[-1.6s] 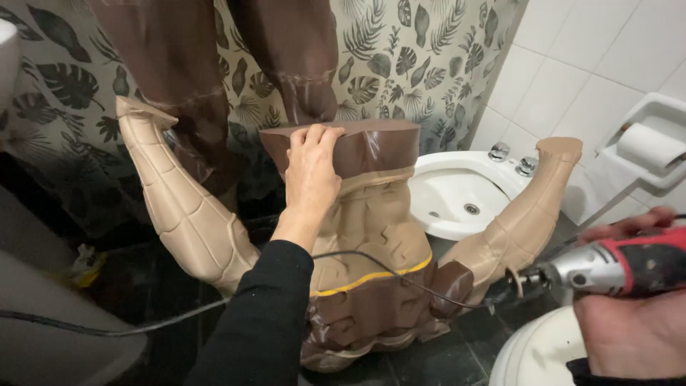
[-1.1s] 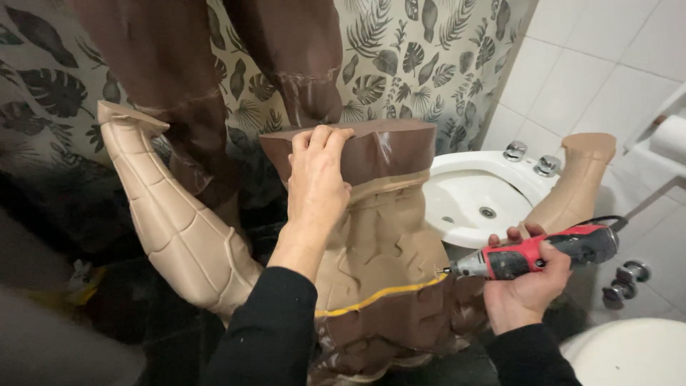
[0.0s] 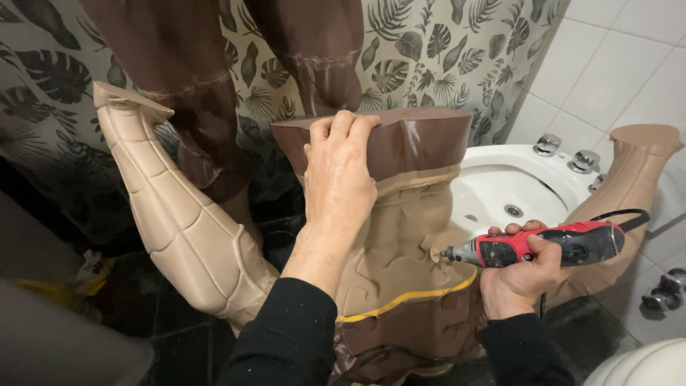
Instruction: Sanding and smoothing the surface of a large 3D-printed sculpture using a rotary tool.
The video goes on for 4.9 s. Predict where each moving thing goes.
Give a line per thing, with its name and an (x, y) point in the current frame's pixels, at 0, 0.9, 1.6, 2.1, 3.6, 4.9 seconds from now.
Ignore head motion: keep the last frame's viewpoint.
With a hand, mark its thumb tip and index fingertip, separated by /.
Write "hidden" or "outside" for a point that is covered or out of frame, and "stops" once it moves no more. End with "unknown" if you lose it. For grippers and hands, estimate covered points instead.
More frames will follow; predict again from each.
red and black rotary tool: (538, 246) (539, 245) (535, 211) (522, 195) (506, 210) hidden
left hand: (358, 176)/(375, 121) (353, 169)/(372, 121) (350, 168)/(370, 122) (349, 170)/(368, 123) (349, 169)/(366, 125) (338, 172)/(375, 122)
right hand: (536, 240)/(534, 231) (535, 239)/(541, 229) (542, 192)/(546, 194) (529, 170)/(527, 178) (514, 185)/(511, 190) unknown

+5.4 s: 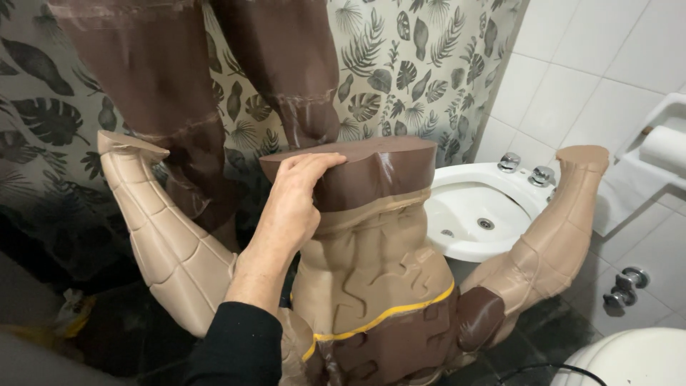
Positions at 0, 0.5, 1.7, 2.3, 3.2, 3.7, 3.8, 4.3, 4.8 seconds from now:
red and black rotary tool: hidden hidden (470, 192) (459, 192) (456, 197) (459, 201) (460, 201) (459, 202) (463, 209)
left hand: (302, 204)/(340, 159) (308, 207)/(331, 167) (346, 212)/(326, 171) (346, 208)/(326, 173) stops

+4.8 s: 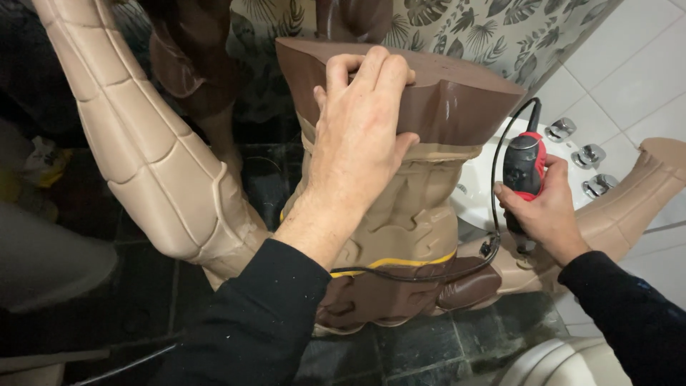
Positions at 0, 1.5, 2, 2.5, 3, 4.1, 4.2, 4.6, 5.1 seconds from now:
red and black rotary tool: (524, 182) (507, 195) (513, 196) (509, 183) (517, 191) (506, 159) (505, 158) (507, 152) (503, 152)
left hand: (411, 140)/(407, 77) (408, 140)/(403, 84) (407, 139)/(402, 83) (406, 140)/(398, 85) (405, 140)/(398, 82) (399, 133)/(389, 70) (399, 131)/(388, 72) (392, 126)/(383, 64) (391, 125)/(380, 56)
right hand: (498, 188)/(536, 162) (485, 212)/(519, 172) (492, 211)/(525, 173) (486, 201)/(523, 163) (492, 203)/(527, 169) (483, 159)/(518, 134) (483, 155)/(515, 131) (485, 143)/(518, 129) (482, 149)/(513, 129)

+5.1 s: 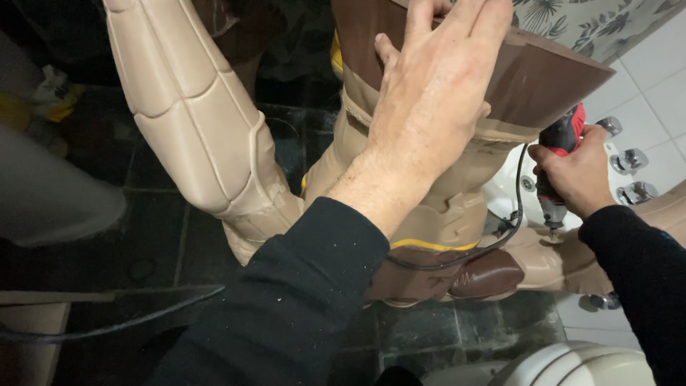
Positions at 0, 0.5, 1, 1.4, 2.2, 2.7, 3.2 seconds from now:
red and black rotary tool: (557, 157) (557, 159) (554, 163) (555, 168) (561, 167) (578, 173) (577, 186)
right hand: (536, 149)/(575, 134) (533, 150)/(572, 131) (529, 158)/(570, 137) (530, 169)/(573, 143) (533, 178)/(581, 148) (546, 187)/(598, 158) (547, 197)/(595, 169)

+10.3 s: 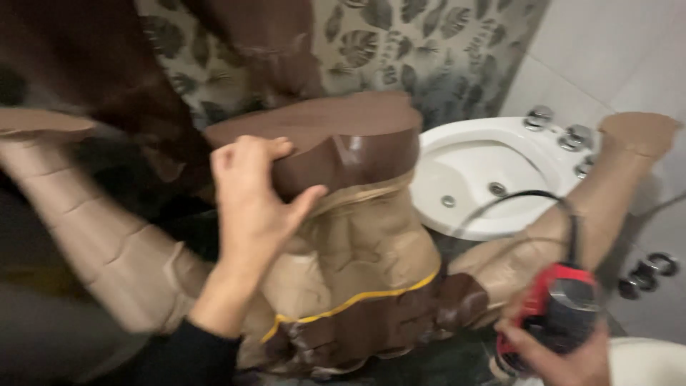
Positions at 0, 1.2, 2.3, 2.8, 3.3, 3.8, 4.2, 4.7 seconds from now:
red and black rotary tool: (550, 320) (419, 334) (401, 333) (388, 329) (388, 328) (378, 328) (366, 319) (350, 317)
left hand: (317, 192)/(282, 149) (320, 184)/(285, 149) (324, 186)/(294, 150) (321, 186)/(288, 153) (318, 183)/(282, 146) (318, 179)/(290, 150) (318, 179)/(293, 155) (319, 179)/(300, 155)
right hand: (509, 339)/(538, 298) (430, 326)/(421, 313) (408, 328)/(402, 315) (392, 324)/(388, 310) (390, 322)/(387, 308) (383, 322)/(378, 309) (365, 311)/(365, 298) (357, 306)/(352, 299)

